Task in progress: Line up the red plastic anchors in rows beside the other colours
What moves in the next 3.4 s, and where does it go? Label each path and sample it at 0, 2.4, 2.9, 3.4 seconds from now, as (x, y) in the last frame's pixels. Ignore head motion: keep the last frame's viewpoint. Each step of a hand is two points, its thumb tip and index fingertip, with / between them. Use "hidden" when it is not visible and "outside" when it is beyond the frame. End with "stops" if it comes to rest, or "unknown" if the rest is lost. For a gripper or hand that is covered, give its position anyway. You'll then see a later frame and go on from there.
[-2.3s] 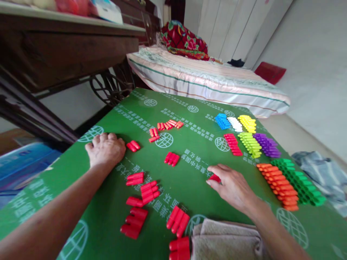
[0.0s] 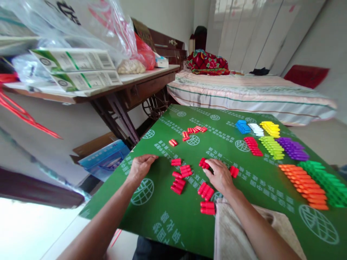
bunch of red plastic anchors: (204, 164) (255, 147) (255, 147) (257, 150)
right hand: (206, 168)/(203, 163) (253, 146)/(260, 139) (254, 146)/(263, 140) (261, 140)/(263, 139)

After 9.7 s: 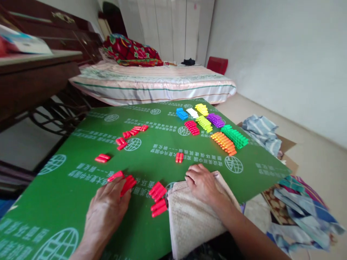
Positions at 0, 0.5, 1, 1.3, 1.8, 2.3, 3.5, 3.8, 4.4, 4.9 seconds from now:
bunch of red plastic anchors: (129, 184) (129, 184) (129, 184) (134, 185) (134, 185) (136, 186) (134, 191) (135, 192) (150, 182) (161, 172)
left hand: (130, 190)/(127, 180) (133, 192)/(132, 182) (135, 192)/(134, 182) (135, 192)/(133, 183) (136, 193)/(133, 184) (139, 194)/(134, 186) (138, 197)/(134, 190) (138, 198)/(137, 191) (146, 205)/(139, 187) (157, 220)/(149, 191)
right hand: (188, 177)/(187, 181) (188, 176)/(187, 181) (188, 176)/(187, 181) (189, 176)/(187, 181) (188, 176)/(187, 181) (188, 176)/(187, 181) (140, 196)/(139, 192) (139, 196)/(139, 192) (149, 184)/(148, 176) (160, 178)/(160, 168)

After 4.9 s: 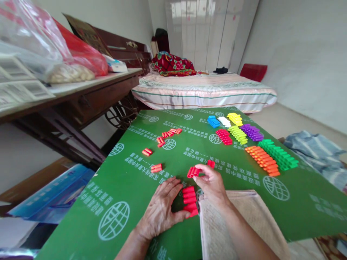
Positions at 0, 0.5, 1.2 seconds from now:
bunch of red plastic anchors: (194, 172) (231, 171) (234, 169)
left hand: (190, 215)/(183, 186) (186, 206)/(181, 184) (185, 201)/(181, 184)
right hand: (195, 177)/(194, 168) (235, 175)/(228, 168) (235, 171)/(229, 166)

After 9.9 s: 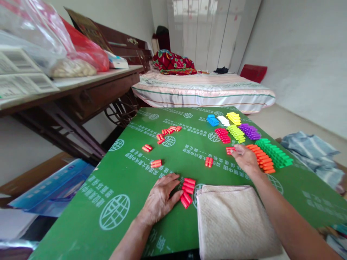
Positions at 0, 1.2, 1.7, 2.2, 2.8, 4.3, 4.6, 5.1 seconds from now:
bunch of red plastic anchors: (189, 186) (189, 186) (189, 186) (189, 186) (189, 186) (202, 177) (237, 165) (240, 163)
right hand: (231, 151)/(231, 147) (233, 154)/(229, 152) (232, 154)/(229, 151) (232, 154)/(230, 150) (232, 155)/(231, 149) (208, 181)/(199, 177) (241, 169)/(232, 161) (238, 165)/(241, 158)

